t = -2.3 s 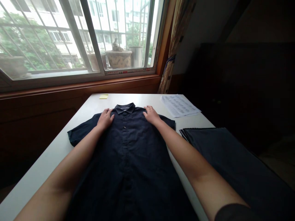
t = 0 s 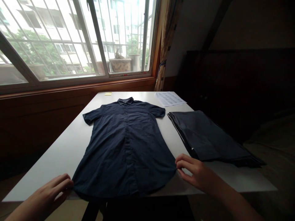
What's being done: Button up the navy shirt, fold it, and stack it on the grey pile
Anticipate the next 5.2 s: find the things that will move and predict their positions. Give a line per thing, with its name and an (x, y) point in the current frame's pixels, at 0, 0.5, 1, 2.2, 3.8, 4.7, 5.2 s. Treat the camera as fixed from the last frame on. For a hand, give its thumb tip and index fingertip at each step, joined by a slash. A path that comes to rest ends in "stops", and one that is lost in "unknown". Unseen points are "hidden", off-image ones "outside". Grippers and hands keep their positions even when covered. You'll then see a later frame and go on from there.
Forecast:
navy short-sleeved shirt: (127, 138) (127, 138) (127, 139) (127, 139) (125, 152) (126, 165) (126, 166)
right hand: (180, 169)/(177, 171) (189, 169)/(185, 170) (177, 176)/(170, 174) (138, 202)/(141, 203) (198, 199)/(186, 198) (176, 157)/(174, 157) (165, 131)/(165, 128)

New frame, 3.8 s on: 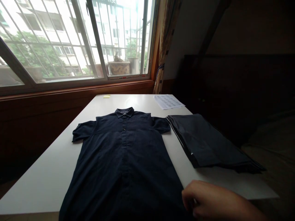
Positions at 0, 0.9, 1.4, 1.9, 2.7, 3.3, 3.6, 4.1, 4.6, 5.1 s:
navy short-sleeved shirt: (124, 158) (124, 173) (124, 173) (124, 173) (124, 175) (125, 174) stops
right hand: (201, 212)/(188, 210) (177, 164)/(174, 164) (165, 135)/(164, 132) (170, 130)/(175, 131) (172, 125)/(176, 126) (146, 140)/(144, 130) (166, 149)/(164, 143) (173, 156)/(168, 153) (173, 157)/(167, 157) (171, 160)/(167, 159)

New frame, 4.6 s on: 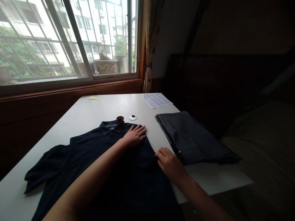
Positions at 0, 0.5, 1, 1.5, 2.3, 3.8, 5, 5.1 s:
left hand: (146, 137)/(147, 130) (144, 132)/(147, 126) (143, 131)/(144, 125) (146, 143)/(152, 136) (145, 130)/(147, 123) unknown
right hand: (160, 158)/(155, 158) (158, 161)/(154, 161) (151, 184)/(143, 162) (153, 186)/(145, 163) (155, 188)/(147, 166) (84, 159)/(82, 158) (86, 149)/(87, 136) (88, 147)/(87, 136)

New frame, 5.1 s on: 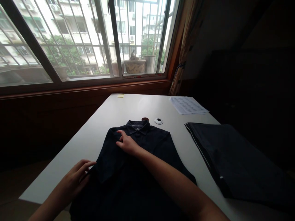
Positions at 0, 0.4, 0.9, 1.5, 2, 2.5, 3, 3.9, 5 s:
navy short-sleeved shirt: (133, 181) (132, 180) (132, 179) (132, 180) (137, 178) (137, 178) (137, 178) (136, 174) (132, 161)
left hand: (89, 176)/(95, 165) (85, 175)/(94, 166) (83, 179)/(93, 170) (115, 154)/(117, 142) (122, 144)/(119, 134) (123, 137)/(120, 128) (122, 129)/(119, 123) (113, 130)/(113, 124) (95, 122)/(92, 121)
right hand: (118, 143)/(117, 132) (118, 139)/(114, 132) (107, 142)/(106, 134) (125, 136)/(122, 128) (160, 146)/(163, 136) (158, 138)/(161, 129) (159, 129)/(162, 123) (177, 157)/(175, 147) (155, 124)/(158, 121)

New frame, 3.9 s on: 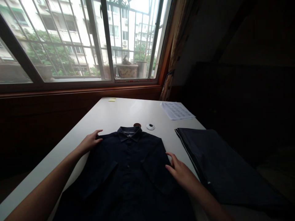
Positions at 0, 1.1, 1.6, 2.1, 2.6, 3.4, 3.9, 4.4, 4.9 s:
navy short-sleeved shirt: (127, 186) (123, 171) (122, 170) (132, 171) (134, 171) (128, 168) (125, 164) (125, 164) (125, 167)
left hand: (103, 138)/(103, 131) (83, 130)/(79, 128) (84, 145)/(81, 137) unknown
right hand: (168, 164)/(166, 154) (147, 130)/(150, 127) (165, 162)/(162, 148) (165, 145)/(165, 134) (174, 153)/(175, 142) (172, 145)/(168, 134) (159, 129)/(159, 125) (168, 163)/(165, 157) (186, 174)/(179, 164)

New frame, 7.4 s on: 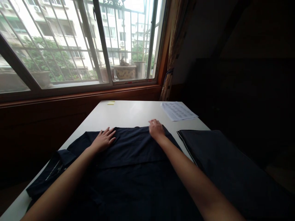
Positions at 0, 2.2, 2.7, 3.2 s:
navy short-sleeved shirt: (121, 172) (120, 178) stops
right hand: (150, 126)/(148, 122) outside outside (141, 151)/(144, 140)

